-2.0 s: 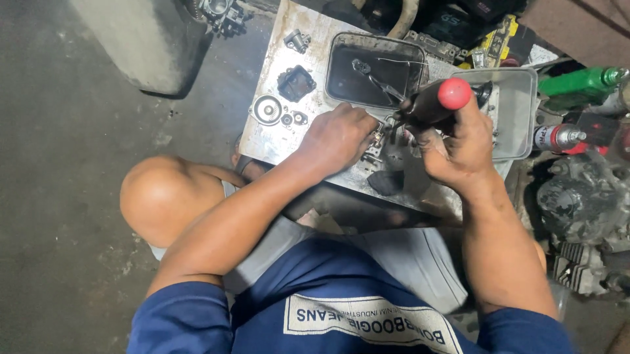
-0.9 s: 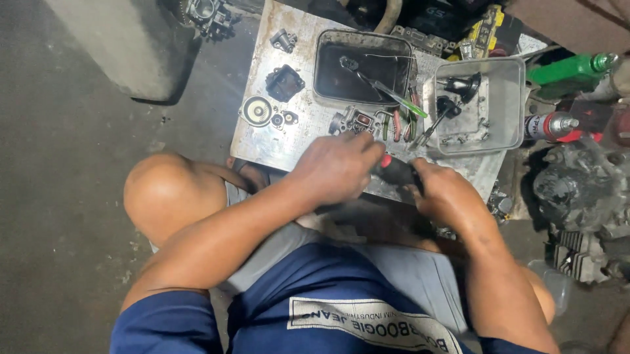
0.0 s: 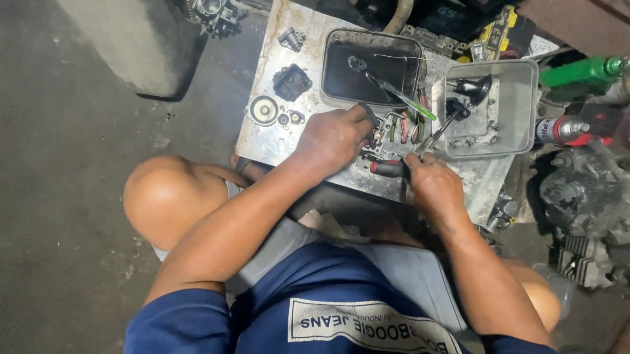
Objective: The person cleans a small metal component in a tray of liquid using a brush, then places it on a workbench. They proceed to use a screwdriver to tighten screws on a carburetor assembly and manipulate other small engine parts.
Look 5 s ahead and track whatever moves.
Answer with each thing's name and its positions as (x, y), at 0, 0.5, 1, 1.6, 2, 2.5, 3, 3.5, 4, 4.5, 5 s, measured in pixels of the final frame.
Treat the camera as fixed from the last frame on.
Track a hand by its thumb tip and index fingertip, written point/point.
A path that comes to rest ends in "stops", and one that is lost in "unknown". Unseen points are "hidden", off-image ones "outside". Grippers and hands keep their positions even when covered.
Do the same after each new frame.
red and black screwdriver: (399, 169) (396, 169) (381, 173) stops
small dark rag: (369, 115) (351, 113) (393, 162) (422, 173) (501, 129) (393, 139) (393, 140) (405, 139) (394, 141) stops
left hand: (363, 139)/(365, 132) (350, 107)/(353, 98) (376, 150)/(383, 140) (391, 187)/(403, 164) (366, 160)/(358, 107) (360, 157)/(362, 110) stops
right hand: (414, 186)/(411, 162) (410, 191)/(408, 156) (385, 186)/(393, 140) (415, 184)/(412, 159) (493, 133)/(520, 115) (387, 142)/(386, 129) (391, 143)/(387, 128) (412, 141)/(413, 122) (398, 150)/(394, 130) (392, 152)/(389, 128) (392, 153)/(388, 130)

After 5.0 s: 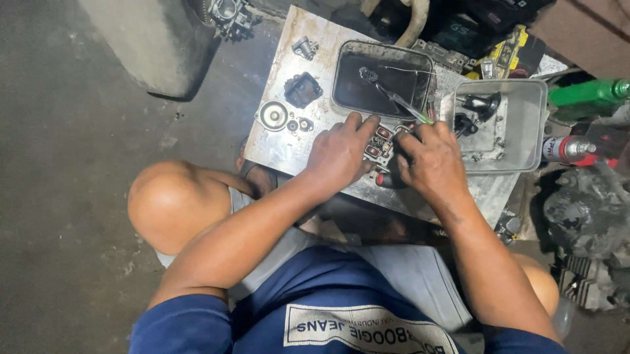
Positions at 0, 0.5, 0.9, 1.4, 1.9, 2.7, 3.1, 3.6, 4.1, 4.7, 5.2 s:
small dark rag: (403, 150) (401, 151) (407, 147) (416, 138) (372, 143) (380, 144) (382, 153) (378, 158) (388, 165) (393, 165) (400, 162)
carburetor body with floats: (380, 145) (379, 143) (379, 143) (379, 142) (363, 145) (367, 143) (368, 142) (378, 139) stops
right hand: (401, 161)/(398, 138) (399, 159)/(399, 140) (402, 156)/(404, 140) (410, 142)/(410, 123) (366, 163)/(371, 142) (380, 162)/(380, 148) (378, 166)/(378, 143) (366, 168)/(368, 156) (385, 171)/(385, 160) (399, 174)/(391, 158) (405, 174)/(394, 155)

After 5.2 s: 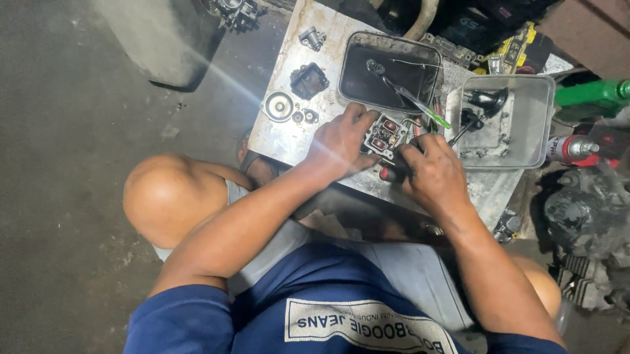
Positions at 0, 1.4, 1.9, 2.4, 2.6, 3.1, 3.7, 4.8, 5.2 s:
small dark rag: (404, 157) (412, 144) (406, 152) (402, 151) (405, 155) (410, 136) (411, 138) (363, 176) (362, 168)
left hand: (373, 160)/(373, 115) (373, 161)/(375, 116) (372, 160)/(372, 116) (372, 159)/(373, 115) (372, 160)/(371, 115) (371, 161)/(370, 116) (373, 160)/(370, 115) (361, 158)/(364, 124) (342, 134)/(339, 105)
right hand: (408, 170)/(398, 150) (421, 148)/(412, 130) (410, 160)/(403, 138) (403, 167)/(402, 123) (406, 175)/(407, 127) (409, 150)/(413, 112) (407, 154)/(413, 118) (357, 180)/(354, 180) (360, 181)/(357, 171)

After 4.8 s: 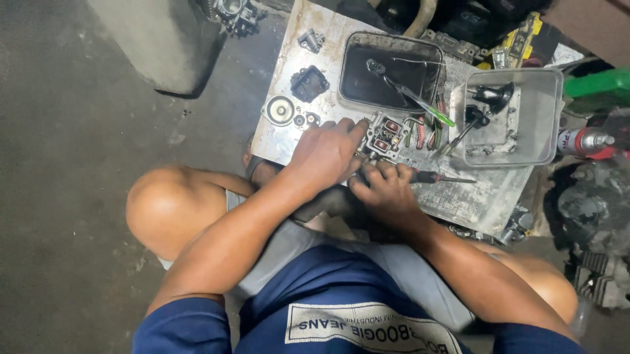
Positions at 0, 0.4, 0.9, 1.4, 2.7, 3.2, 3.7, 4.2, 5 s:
small dark rag: (362, 177) (362, 169) (360, 170) (357, 170) (369, 173) (369, 173) (358, 177) (355, 177) (422, 162)
metal carburetor float bowl: (309, 84) (309, 84) (310, 80) (310, 81) (374, 115) (381, 125) (370, 121) (366, 120) (398, 138)
left hand: (360, 159)/(362, 125) (340, 136)/(336, 107) (304, 95)/(293, 55) (306, 100)/(293, 56) (358, 141)/(369, 80) (392, 155)/(397, 102) (382, 146)/(380, 96) (380, 143)/(378, 89) (385, 132)/(397, 114)
right hand: (358, 181)/(355, 181) (361, 182)/(357, 172) (360, 184)/(355, 167) (356, 187)/(351, 168) (393, 149)/(397, 124) (388, 158)/(394, 141) (368, 179)/(374, 172) (368, 183)/(370, 188) (441, 180)/(431, 163)

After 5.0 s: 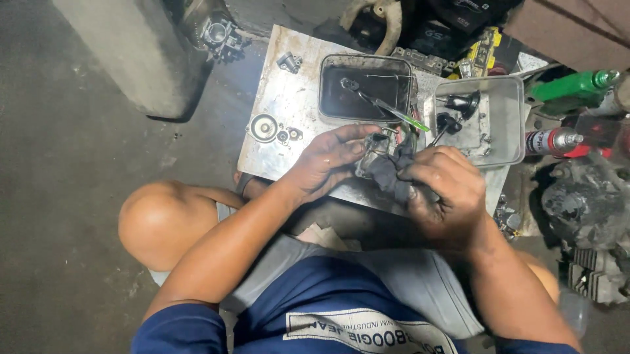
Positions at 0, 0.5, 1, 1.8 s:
small dark rag: (390, 173) (403, 168) (407, 170) (382, 180)
metal carburetor float bowl: (372, 152) (379, 160) (381, 162) (365, 159)
left hand: (360, 148)/(371, 131) (382, 177)/(382, 139) (378, 177)/(381, 143) (369, 160)/(368, 137)
right hand: (409, 189)/(401, 174) (389, 165)/(392, 153) (387, 161)/(403, 148) (377, 176)/(375, 166)

